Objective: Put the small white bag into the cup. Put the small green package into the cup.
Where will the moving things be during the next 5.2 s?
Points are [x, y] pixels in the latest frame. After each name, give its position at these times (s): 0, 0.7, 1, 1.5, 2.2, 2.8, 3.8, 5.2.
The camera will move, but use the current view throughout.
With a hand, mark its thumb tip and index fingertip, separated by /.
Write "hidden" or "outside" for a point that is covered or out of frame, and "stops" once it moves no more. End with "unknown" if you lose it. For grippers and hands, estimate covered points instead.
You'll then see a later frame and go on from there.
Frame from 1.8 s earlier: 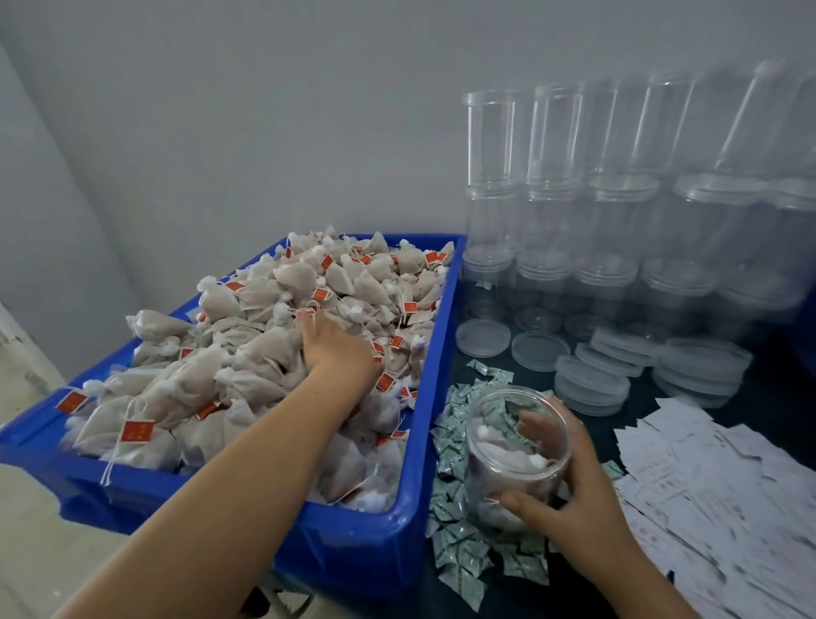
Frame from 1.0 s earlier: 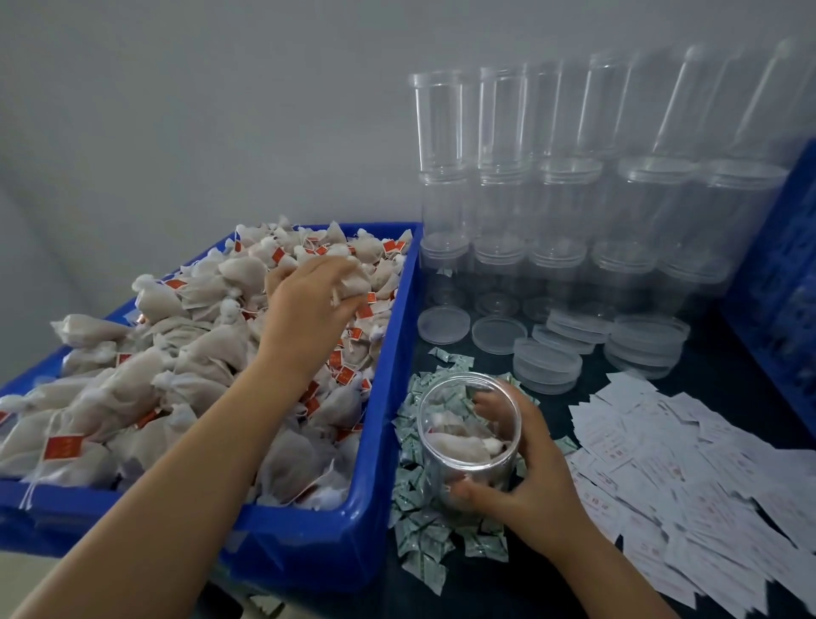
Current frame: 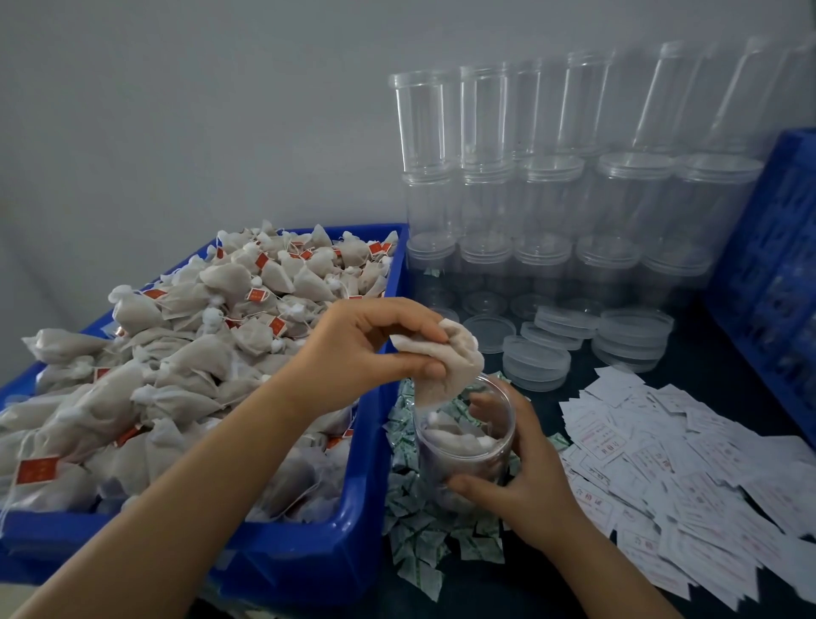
clear plastic jar with tea bags: [464, 443] [464, 444] [464, 443] [464, 442] [546, 421] [584, 453] stops
small white tea bag: [447, 361] [460, 404] [465, 411] [464, 422] [542, 391] [579, 423] [579, 428] [582, 442]
left hand: [445, 365]/[463, 327] [465, 407]/[481, 381] [469, 416]/[489, 392] [468, 410]/[487, 391] [450, 368]/[459, 363] [447, 443]/[460, 428] [426, 424]/[440, 419] [578, 408]/[571, 407]
right hand: [444, 489]/[475, 380] [441, 483]/[477, 377] [443, 487]/[479, 376] [443, 485]/[476, 379] [516, 462]/[574, 363] [558, 505]/[602, 400] [557, 505]/[603, 402] [550, 495]/[599, 394]

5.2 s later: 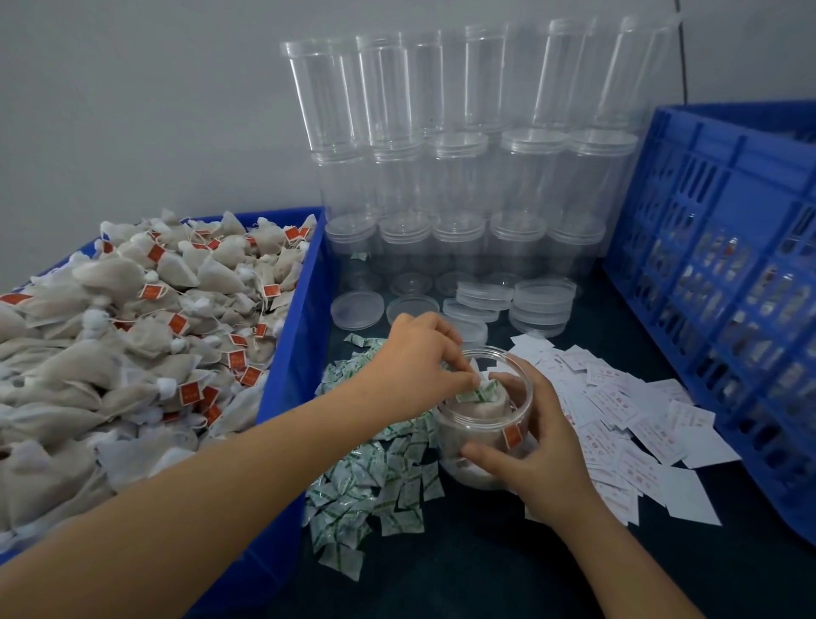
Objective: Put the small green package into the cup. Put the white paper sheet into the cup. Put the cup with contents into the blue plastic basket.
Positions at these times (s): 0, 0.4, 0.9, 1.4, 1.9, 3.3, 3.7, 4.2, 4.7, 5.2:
clear plastic jar with tea bags: [482, 419] [481, 415] [687, 451] [710, 462] [711, 461] [719, 467] [725, 467] [716, 465] [716, 451] [715, 401]
small white tea bag: [483, 406] [476, 398] [679, 437] [707, 449] [709, 447] hidden hidden hidden hidden hidden
small green packet: [479, 389] [475, 390] [680, 420] [708, 431] [712, 430] hidden hidden [736, 441] [728, 433] [718, 360]
white paper slip: hidden hidden hidden hidden hidden [745, 435] [708, 445] [707, 437] [716, 475] [717, 425]
left hand: [483, 375]/[478, 375] [477, 317]/[471, 332] [516, 391]/[501, 387] [581, 412]/[553, 383] [564, 415]/[549, 384] [744, 388]/[747, 408] [708, 403]/[672, 392] [770, 473]/[659, 344] [744, 542]/[708, 410] [753, 487]/[710, 332]
right hand: [457, 460]/[497, 359] [451, 465]/[494, 358] [651, 494]/[712, 391] [676, 497]/[745, 413] [682, 494]/[755, 408] [679, 488]/[750, 410] [689, 490]/[765, 411] [659, 481]/[752, 413] [700, 472]/[709, 317] [701, 408]/[636, 312]

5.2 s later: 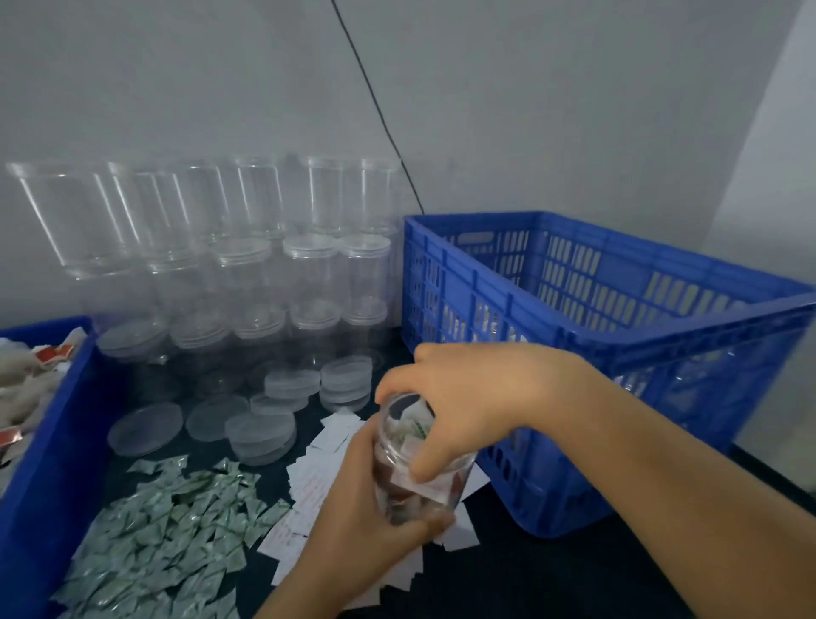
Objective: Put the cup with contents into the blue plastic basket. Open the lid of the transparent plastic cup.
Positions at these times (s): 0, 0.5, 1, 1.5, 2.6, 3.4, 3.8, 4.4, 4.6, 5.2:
clear plastic jar with tea bags: [421, 459] [490, 154] [587, 272] [567, 333] hidden hidden hidden hidden hidden hidden
small green packet: [417, 428] [512, 126] hidden hidden hidden hidden hidden hidden hidden hidden
white paper slip: [423, 479] [496, 146] [588, 278] [564, 341] hidden hidden hidden hidden hidden hidden
clear plastic jar: [156, 211] [156, 211] [156, 211] [156, 211] [156, 211] [151, 211] [142, 195] [220, 421] [237, 437] [237, 453]
clear plastic lid: [136, 167] [136, 167] [136, 167] [136, 167] [136, 167] [140, 162] [143, 143] [259, 438] [277, 448] [261, 457]
left hand: [457, 517]/[409, 408] [456, 343]/[413, 276] [447, 339]/[425, 293] [445, 342]/[430, 306] [348, 334]/[343, 297] [156, 385]/[156, 345] [139, 367]/[128, 327] [211, 471]/[226, 384] [217, 488]/[241, 398] [246, 514]/[240, 401]
right hand: [404, 472]/[369, 398] [480, 102]/[471, 85] [568, 267]/[579, 239] [548, 326]/[562, 308] [380, 143]/[381, 131] [102, 178]/[156, 156] [103, 148]/[168, 123] [240, 386]/[220, 444] [263, 395]/[247, 458] [239, 526]/[222, 413]

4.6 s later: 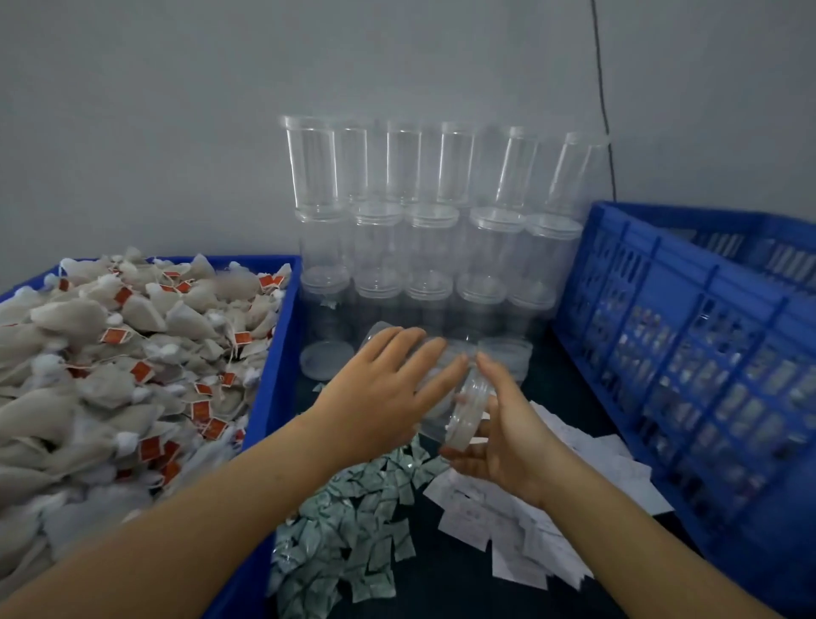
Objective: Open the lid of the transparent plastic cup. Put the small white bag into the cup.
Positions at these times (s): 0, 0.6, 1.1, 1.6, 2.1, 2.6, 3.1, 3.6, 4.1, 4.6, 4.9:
clear plastic jar: [427, 387] [434, 403] [431, 398] [435, 394] [433, 412] [437, 429] [434, 380] [367, 324] [370, 330] [397, 337] [419, 356]
clear plastic lid: [469, 407] [475, 412] [469, 410] [474, 404] [477, 419] [496, 429] [507, 321] hidden hidden hidden hidden
left hand: [408, 427]/[450, 350] [442, 459]/[441, 353] [418, 443]/[440, 359] [419, 438]/[437, 356] [441, 457]/[451, 357] [436, 469]/[448, 386] [436, 430]/[427, 329] [394, 339]/[355, 280] [399, 343]/[360, 285] [427, 352]/[382, 294] [446, 377]/[400, 300]
right hand: [471, 353]/[437, 408] [450, 468]/[449, 359] [506, 352]/[473, 385] [473, 392]/[464, 365] [468, 473]/[458, 378] [498, 470]/[473, 394] [486, 342]/[525, 293] [372, 339]/[403, 320] [386, 357]/[402, 330] [405, 314]/[411, 279] [407, 361]/[423, 282]

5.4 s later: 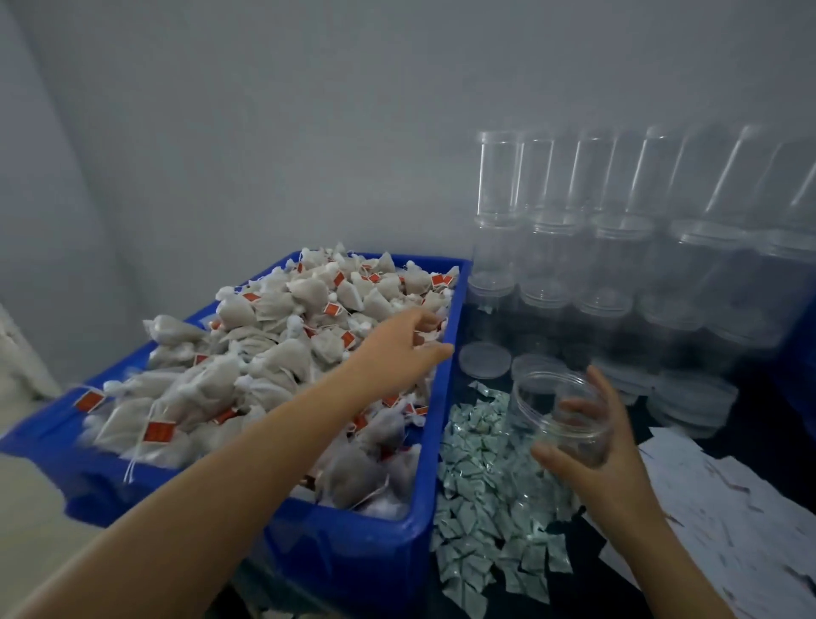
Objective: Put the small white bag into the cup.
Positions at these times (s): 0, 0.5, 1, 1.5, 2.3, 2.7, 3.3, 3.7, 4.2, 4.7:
clear plastic jar: [557, 437] [542, 463] [532, 473] [520, 476] [525, 473] [523, 476] stops
small white tea bag: hidden hidden hidden [377, 314] [517, 438] [527, 467] [511, 523] [497, 524] stops
left hand: [455, 342]/[443, 315] [346, 360]/[349, 327] [338, 344]/[342, 329] [393, 312]/[382, 303] [527, 447]/[538, 425] [532, 465]/[540, 446] [524, 446]/[523, 436] [417, 332]/[410, 338] [335, 378]/[336, 361] [323, 368]/[333, 371]
right hand: [520, 458]/[590, 366] [513, 500]/[573, 399] [514, 525]/[563, 405] [497, 529]/[548, 406] [490, 513]/[549, 405] [488, 515]/[544, 405] [490, 519]/[548, 405] [484, 525]/[542, 420] [494, 527]/[547, 413] [497, 524]/[549, 410]

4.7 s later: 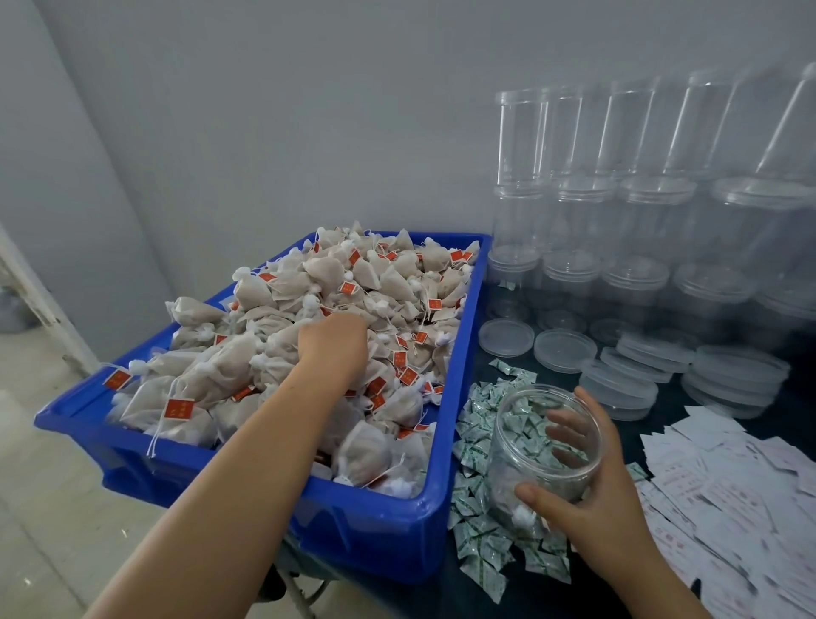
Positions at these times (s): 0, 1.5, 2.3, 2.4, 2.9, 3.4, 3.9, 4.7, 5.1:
small white tea bag: hidden [516, 339] [545, 424] [544, 428] [539, 438] [520, 480] stops
left hand: [339, 347]/[350, 349] [499, 318]/[499, 312] [543, 403]/[546, 397] [540, 408]/[544, 404] [540, 425]/[541, 423] [501, 333]/[491, 342] [410, 409]/[394, 364] [401, 380]/[395, 383] [440, 339]/[423, 337]

